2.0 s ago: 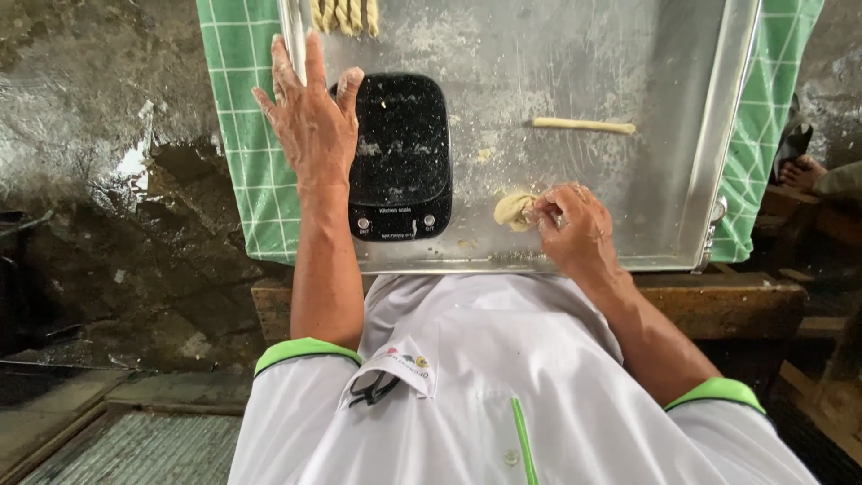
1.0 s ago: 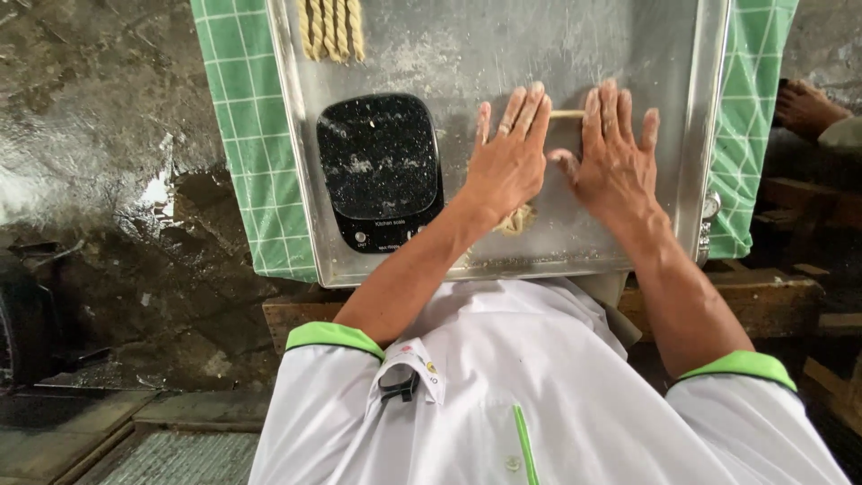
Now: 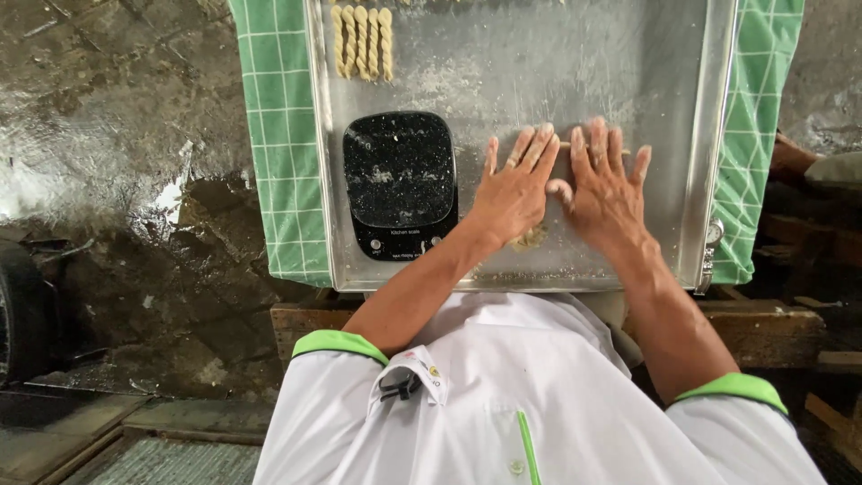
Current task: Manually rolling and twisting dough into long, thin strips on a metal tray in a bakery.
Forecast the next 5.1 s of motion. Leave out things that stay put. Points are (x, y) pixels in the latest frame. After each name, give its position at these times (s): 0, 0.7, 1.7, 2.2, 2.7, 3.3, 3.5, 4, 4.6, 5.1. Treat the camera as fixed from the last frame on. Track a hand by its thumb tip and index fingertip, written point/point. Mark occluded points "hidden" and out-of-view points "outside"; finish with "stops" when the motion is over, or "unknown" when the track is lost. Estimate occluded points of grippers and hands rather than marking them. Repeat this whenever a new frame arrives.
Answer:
long thin dough strip: (567, 144) (569, 151) (578, 147) (576, 156) (579, 141) (586, 156) (589, 158) (569, 135) (549, 119) (532, 133)
left hand: (542, 187)/(555, 144) (548, 193)/(558, 146) (544, 189)/(549, 139) (512, 205)/(525, 161) (538, 177)/(555, 129) (568, 160)/(563, 157) (569, 157)/(564, 158) (572, 125)/(579, 117) (559, 117)/(549, 125) (549, 111)/(541, 120)
right hand: (546, 188)/(578, 138) (551, 188)/(589, 137) (539, 188)/(566, 140) (564, 218)/(598, 173) (548, 179)/(581, 131) (619, 194)/(623, 178) (625, 190)/(625, 176) (582, 126)/(579, 111) (557, 110)/(564, 110) (538, 128)/(538, 122)

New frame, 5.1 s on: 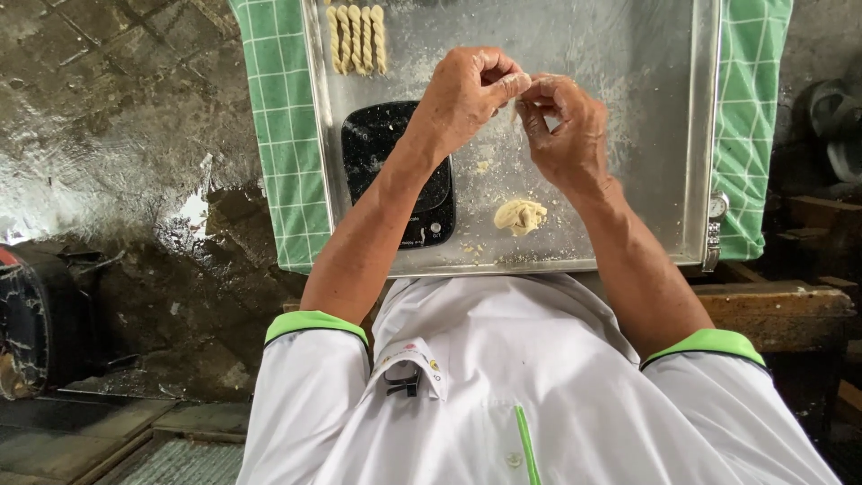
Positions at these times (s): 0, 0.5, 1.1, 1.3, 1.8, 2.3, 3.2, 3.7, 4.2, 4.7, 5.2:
long thin dough strip: (516, 105) (509, 111) (499, 126) (491, 126) (478, 141) (468, 144) (479, 154) (472, 160) (459, 165) stops
left hand: (529, 80)/(524, 92) (518, 77)/(515, 89) (504, 106)/(503, 106) (492, 111)/(495, 109) (476, 145)/(483, 116) (462, 130)/(475, 117) (454, 151)/(465, 142) (460, 168)/(453, 140) (460, 170)/(456, 143) (452, 168)/(448, 132) (459, 180)/(447, 132)
right hand: (523, 102)/(523, 96) (521, 103)/(520, 102) (500, 121)/(503, 122) (493, 134)/(499, 120) (491, 148)/(496, 137) (488, 148)/(478, 142) (486, 152)/(487, 146) (483, 156)/(488, 149) (463, 190)/(476, 162) (469, 173)/(470, 168) (469, 171)/(471, 167)

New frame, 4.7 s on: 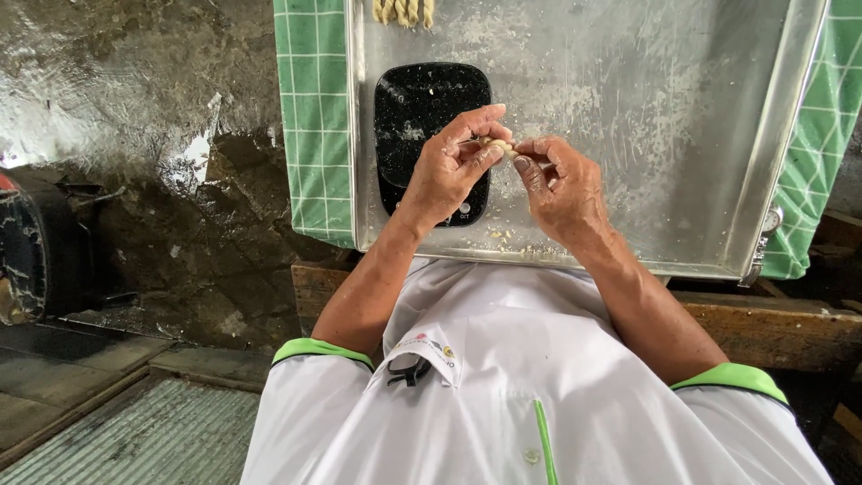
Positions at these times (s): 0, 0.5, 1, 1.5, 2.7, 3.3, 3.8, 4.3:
long thin dough strip: (505, 147) (502, 149) (501, 147) (510, 154) (499, 162) (494, 171) (510, 169) (537, 161)
left hand: (500, 149)/(502, 108) (504, 163)/(500, 107) (506, 160)/(496, 114) (492, 151)/(496, 121) (478, 152)/(486, 139) (483, 151)/(491, 140) (508, 158)/(507, 138) (508, 173)/(524, 176)
right hand: (516, 157)/(518, 150) (517, 155)/(520, 150) (510, 170)/(518, 153) (521, 165)/(529, 158) (513, 179)/(512, 165) (497, 198)/(495, 185) (525, 168)/(515, 149) (562, 140)/(556, 138)

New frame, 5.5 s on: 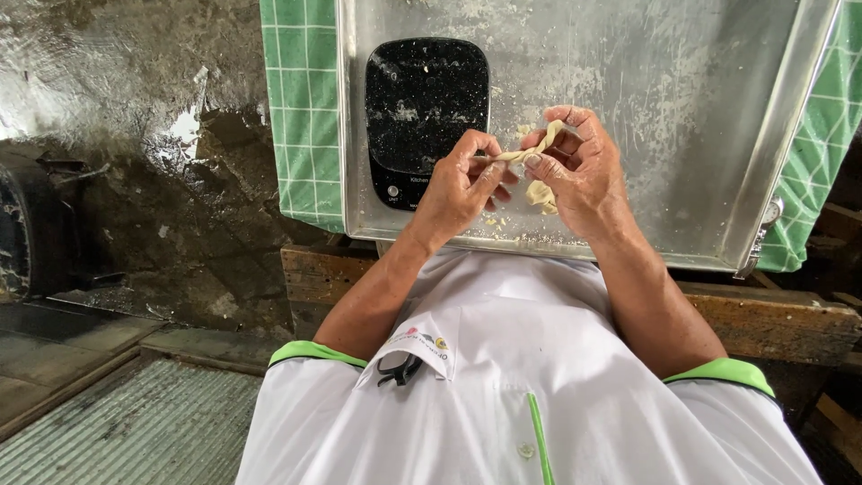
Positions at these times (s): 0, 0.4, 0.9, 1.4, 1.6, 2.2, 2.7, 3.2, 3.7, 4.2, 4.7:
long thin dough strip: (533, 150) (533, 149) (532, 152) (530, 153) (529, 155) (528, 156) (522, 143) (498, 79) outside stops
left hand: (504, 165)/(502, 159) (507, 165)/(502, 153) (503, 172)/(504, 153) (491, 165)/(499, 158) (499, 174)/(497, 148) (481, 160)/(486, 145) (490, 163)/(485, 141) (463, 122)/(465, 108) (433, 13)/(429, 10) (433, 6)/(429, 6) (428, 18)/(419, 9)
right hand: (526, 156)/(550, 118) (524, 160)/(547, 120) (526, 157)/(546, 118) (524, 160)/(544, 122) (525, 159)/(544, 121) (525, 159)/(544, 120) (532, 143)/(541, 110) (517, 43)/(516, 48) outside outside outside

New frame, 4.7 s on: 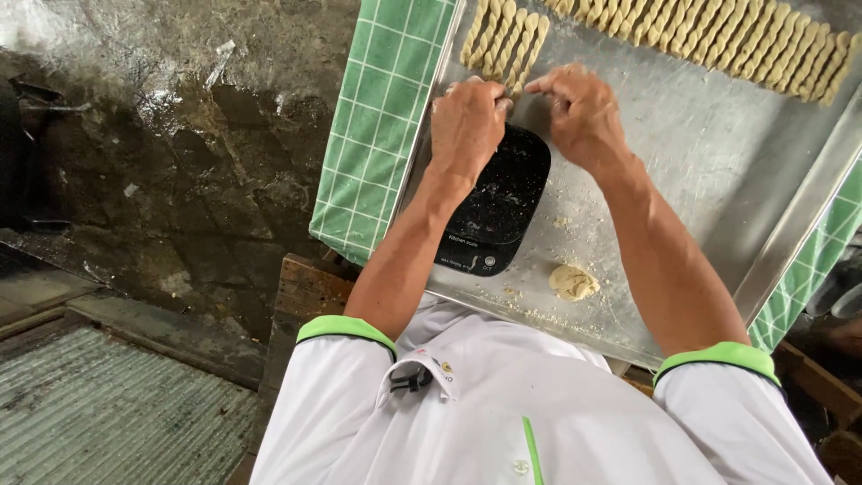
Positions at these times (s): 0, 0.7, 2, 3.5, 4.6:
lump of dough: (572, 282) (572, 282) (572, 282) (591, 281) hidden
left hand: (509, 106)/(503, 96) (503, 99)/(501, 111) (548, 235)/(550, 228) (577, 282)/(592, 269) (581, 284)/(585, 268)
right hand: (556, 89)/(532, 92) (554, 111)/(520, 98) (564, 213)/(557, 211) (601, 284)/(597, 270) (581, 290)/(585, 284)

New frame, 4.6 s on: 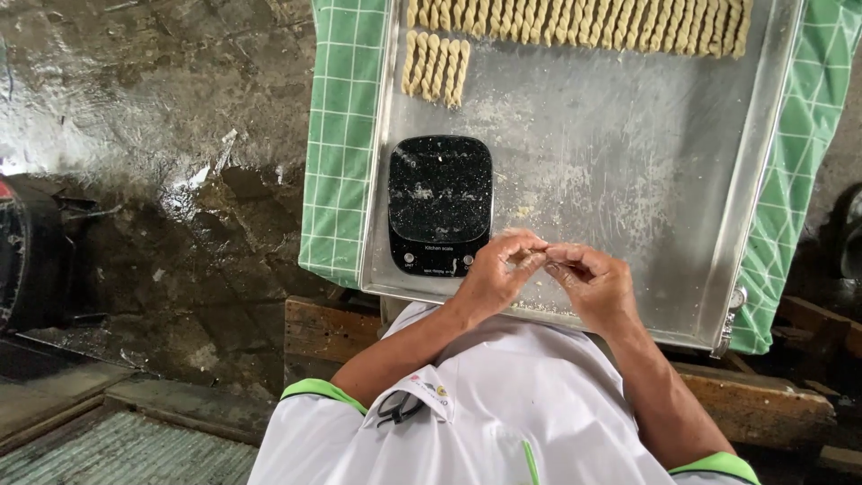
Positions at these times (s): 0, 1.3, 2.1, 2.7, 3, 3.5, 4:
small piece of dough: hidden (547, 252) (534, 271) (547, 251) (536, 241) (541, 248) (549, 246)
left hand: (542, 258)/(545, 244) (541, 253)/(542, 243) (532, 293)/(532, 278) (547, 267)/(550, 248) (535, 245)/(534, 235) (536, 249)/(537, 238) (544, 252)/(546, 242)
right hand: (548, 267)/(549, 260) (547, 259)/(554, 244) (544, 284)/(545, 275) (550, 257)/(557, 243) (531, 262)/(547, 243) (547, 257)/(557, 246) (542, 255)/(552, 245)

